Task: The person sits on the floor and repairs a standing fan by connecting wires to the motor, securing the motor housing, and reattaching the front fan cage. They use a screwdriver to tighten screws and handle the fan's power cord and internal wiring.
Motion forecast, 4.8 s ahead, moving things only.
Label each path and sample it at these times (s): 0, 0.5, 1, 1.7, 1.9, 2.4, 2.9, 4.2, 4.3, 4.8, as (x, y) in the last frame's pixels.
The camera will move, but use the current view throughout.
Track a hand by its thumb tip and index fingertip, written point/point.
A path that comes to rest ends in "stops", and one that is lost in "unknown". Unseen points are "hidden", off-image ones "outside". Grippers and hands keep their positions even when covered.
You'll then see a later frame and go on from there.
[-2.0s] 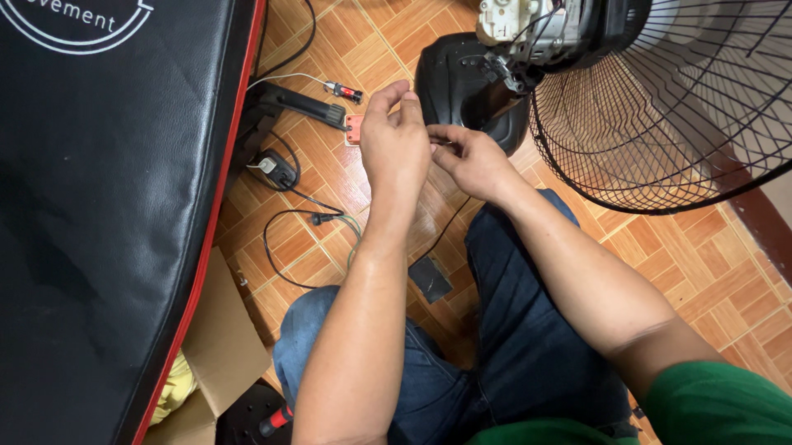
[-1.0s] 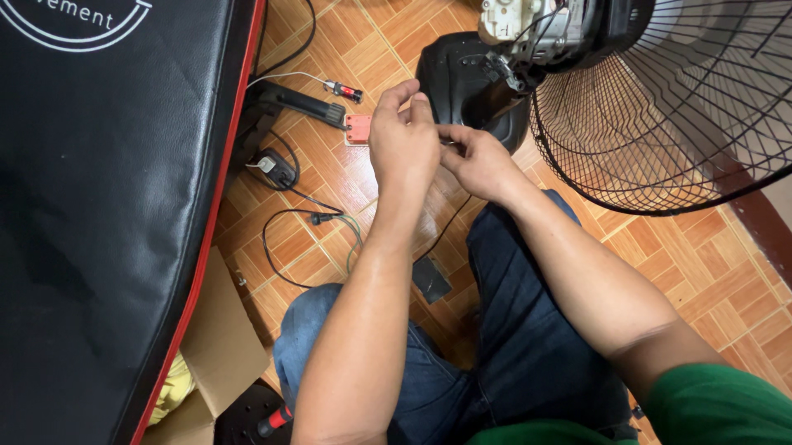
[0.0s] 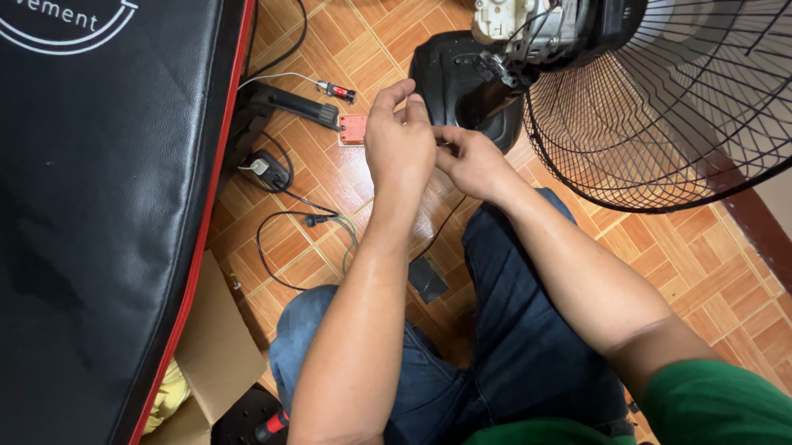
black standing fan: (572, 49) (572, 49) (572, 49) (572, 49) (570, 42) (553, 40) (485, 85) stops
left hand: (414, 95)/(408, 84) (417, 105)/(413, 88) (415, 110)/(412, 91) (497, 98)/(499, 90) (549, 104)/(545, 93) (543, 108)/(545, 100) (537, 91)/(528, 72) (357, 127)/(350, 114) (353, 127)/(344, 114) (298, 131)/(316, 142)
right hand: (430, 155)/(426, 136) (411, 103)/(444, 66) (421, 91)/(455, 61) (730, 208)/(736, 164) outside (776, 45)/(739, 35) outside (416, 167)/(410, 136) (414, 169)/(410, 143) (389, 157)/(384, 132)

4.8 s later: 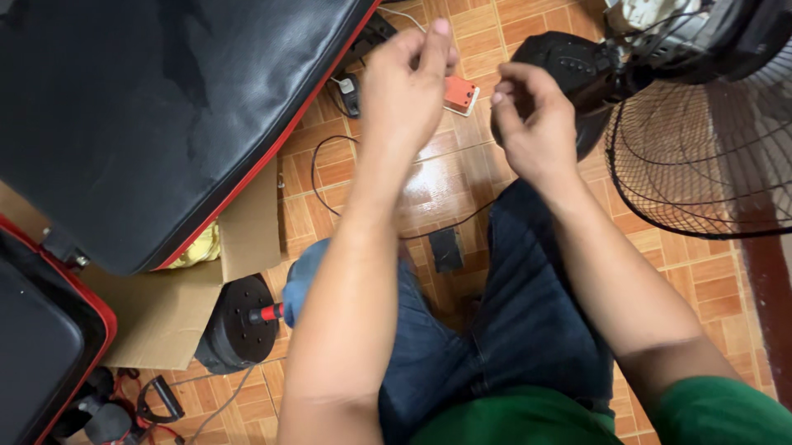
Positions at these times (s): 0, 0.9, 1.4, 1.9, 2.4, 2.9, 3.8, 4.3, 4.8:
black fan power cord with plug: (314, 179) (381, 129) (383, 139) (385, 158) (420, 183) (425, 199) (428, 188) (471, 184) (471, 184)
grey cord with black plug: (395, 171) (395, 171) (395, 171) (395, 171) (395, 171) (369, 154) (385, 168) (372, 184) (308, 227)
left hand: (442, 27)/(444, 51) (350, 127)/(348, 120) (363, 109)/(356, 99) (373, 106)/(365, 96) (386, 118)/(375, 107) (396, 142)/(392, 134) (337, 151)/(335, 133) (352, 179)/(340, 159) (345, 184)/(339, 175)
right hand: (497, 91)/(502, 68) (382, 133)/(382, 131) (373, 116)/(384, 102) (371, 99)/(370, 96) (430, 129)/(429, 116) (447, 155)/(444, 145) (429, 99)/(427, 99) (369, 142)/(370, 133) (342, 105)/(345, 97)

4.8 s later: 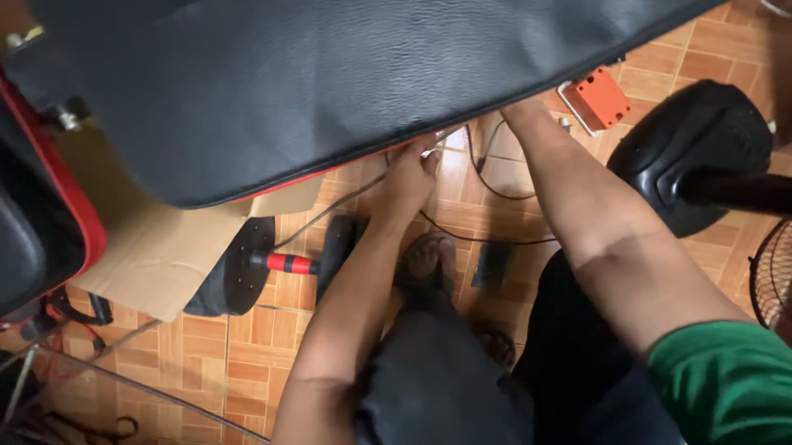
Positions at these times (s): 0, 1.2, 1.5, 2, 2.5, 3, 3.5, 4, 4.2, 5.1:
grey cord with black plug: (371, 185) (331, 195) (404, 138) stops
small red and black flashlight: hidden hidden (609, 62) (602, 55) outside outside outside outside outside outside
left hand: (437, 154)/(433, 138) (440, 131)/(435, 115) (587, 146)/(593, 121) (691, 39)/outside outside outside unknown
right hand: (477, 52)/(483, 44) (490, 34)/(495, 29) (600, 65)/(600, 64) (608, 56)/(614, 45) outside outside unknown

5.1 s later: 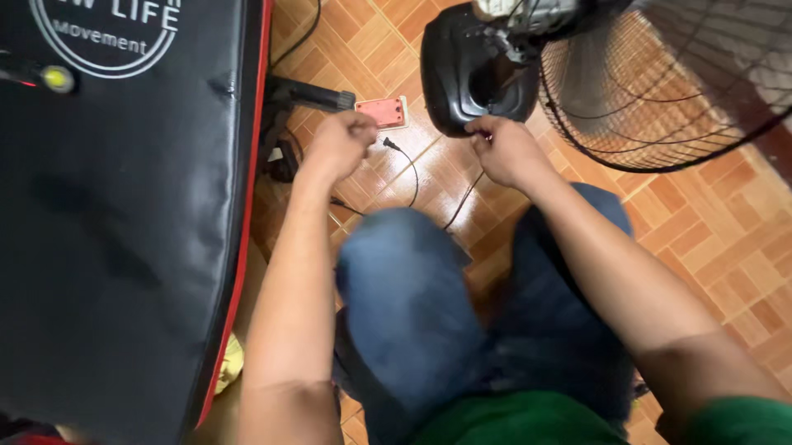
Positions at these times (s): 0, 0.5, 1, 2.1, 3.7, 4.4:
black standing fan: (557, 37) (557, 37) (557, 37) (753, 171) outside outside
black fan power cord with plug: (415, 192) (391, 211) (402, 203) (564, 79) outside outside
left hand: (374, 129)/(374, 129) (416, 250)/(411, 229) (339, 183)/(360, 195) (638, 123)/(624, 118) outside outside
right hand: (470, 137)/(469, 128) (454, 206)/(447, 200) (527, 149)/(518, 124) outside unknown

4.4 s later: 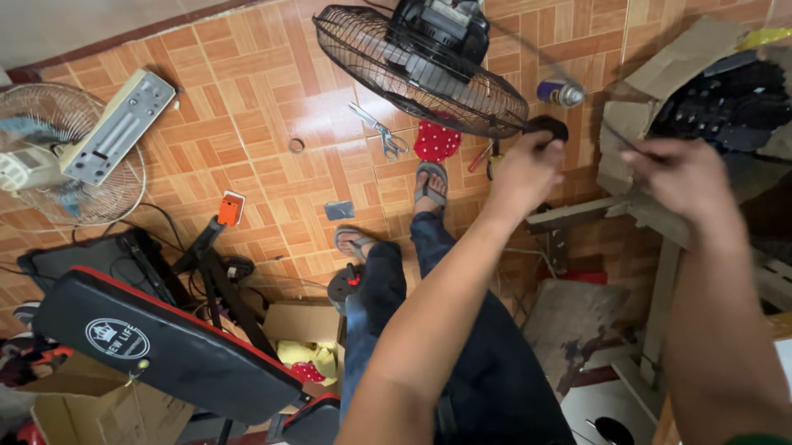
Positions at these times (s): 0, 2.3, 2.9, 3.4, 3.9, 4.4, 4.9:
black standing fan: (431, 49) hidden (365, 100) (368, 75) (366, 84) (371, 76) (371, 76)
black fan power cord with plug: (594, 117) hidden hidden hidden (411, 26) stops
black plastic motor cover: (547, 129) (547, 129) (547, 129) (547, 129) (547, 129) (547, 129) (545, 150)
right hand: (632, 156)/(633, 150) (323, 110)/(322, 95) (353, 162)/(345, 135) (398, 146)/(391, 126) (445, 136)/(445, 118) (532, 124)/(543, 120) (532, 151)/(577, 149)

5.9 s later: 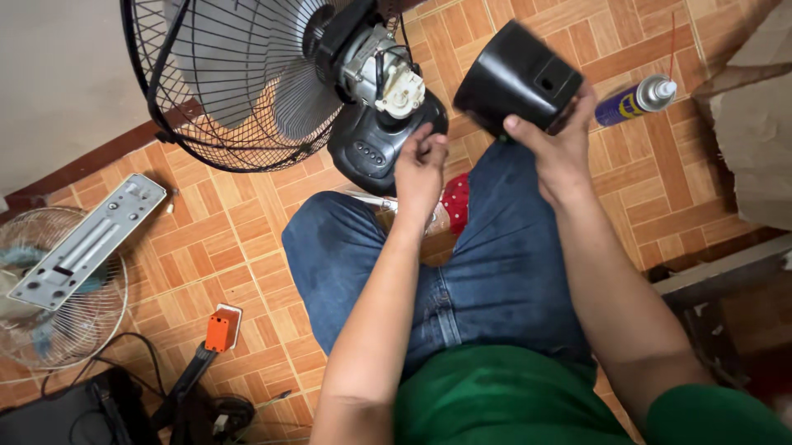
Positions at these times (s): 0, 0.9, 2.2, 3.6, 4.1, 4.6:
black standing fan: (346, 68) (346, 68) (352, 69) (364, 77) (359, 74) (358, 64)
black plastic motor cover: (517, 82) (493, 104) (482, 106) (482, 106) (482, 106) (483, 95)
left hand: (442, 140)/(431, 126) (430, 123)/(426, 116) (414, 111)/(386, 101) (417, 102)/(391, 99) (422, 114)/(384, 102) (404, 146)/(395, 139)
right hand: (506, 130)/(566, 75) (488, 134)/(531, 86) (455, 66)/(434, 29) (446, 74)/(422, 49) (467, 57)/(455, 5) (483, 123)/(505, 59)

